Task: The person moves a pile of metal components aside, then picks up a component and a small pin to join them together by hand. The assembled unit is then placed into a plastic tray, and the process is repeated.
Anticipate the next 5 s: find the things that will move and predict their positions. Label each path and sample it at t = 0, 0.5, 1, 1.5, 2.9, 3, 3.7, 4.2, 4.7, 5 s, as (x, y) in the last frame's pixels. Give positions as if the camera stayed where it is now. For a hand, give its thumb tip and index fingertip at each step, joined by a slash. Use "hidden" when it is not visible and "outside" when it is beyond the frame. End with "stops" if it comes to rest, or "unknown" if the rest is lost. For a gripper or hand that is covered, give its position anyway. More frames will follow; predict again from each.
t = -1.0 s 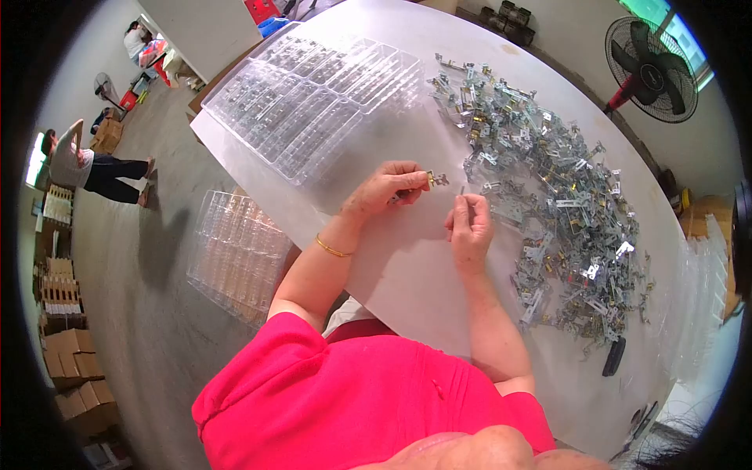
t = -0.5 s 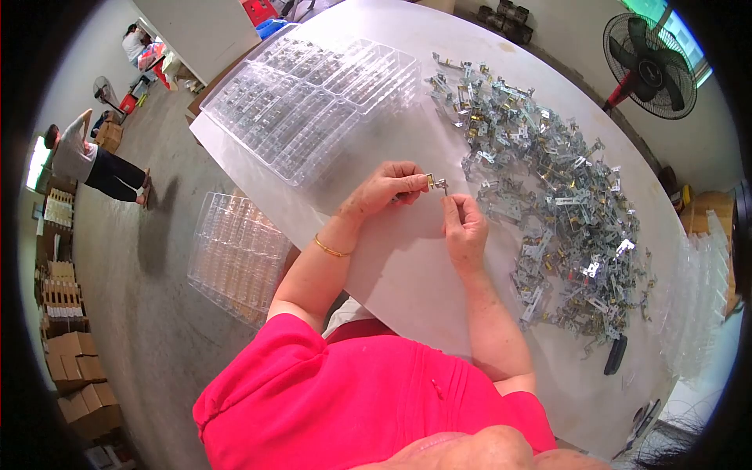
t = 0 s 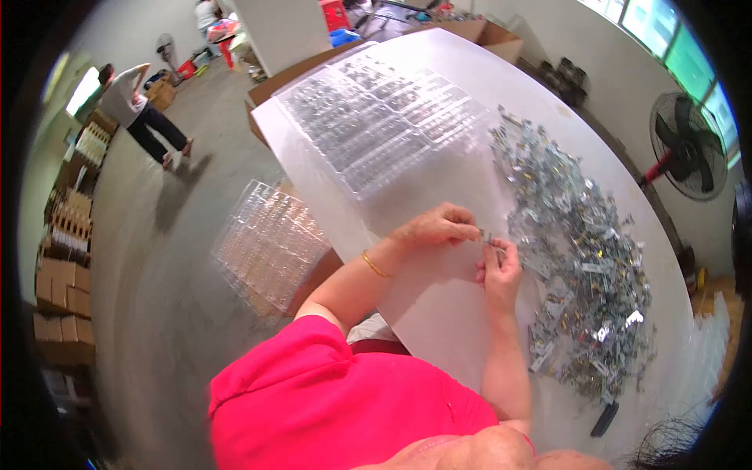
metal bracket component: (483, 237) (479, 246) (480, 245) (478, 241) (483, 226) (480, 223) (465, 213) (468, 218) stops
left hand: (477, 234)/(470, 241) (475, 245)/(464, 251) (477, 244)/(466, 249) (478, 228)/(469, 246) (480, 222)/(492, 225) (479, 216)/(490, 224) (469, 205)/(466, 218) (471, 209)/(467, 224) stops
right hand: (487, 247)/(490, 243) (495, 248)/(488, 247) (499, 248)/(496, 248) (485, 255)/(489, 252) (503, 247)/(503, 246) (498, 248)/(498, 247) (490, 246)/(486, 248) (484, 248)/(482, 248) stops

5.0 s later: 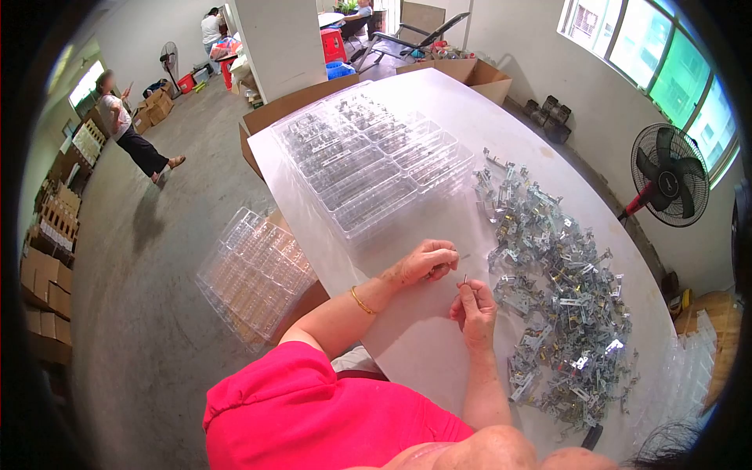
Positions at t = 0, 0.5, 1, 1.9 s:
metal bracket component: (452, 261) (453, 265) (455, 272) (459, 278)
left hand: (455, 254)/(451, 268) (459, 256)/(454, 272) (460, 258)/(454, 276) (465, 272)/(454, 284)
right hand: (465, 287)/(461, 286) (465, 287)/(461, 287) (470, 284)/(467, 282) (470, 286)/(476, 279)

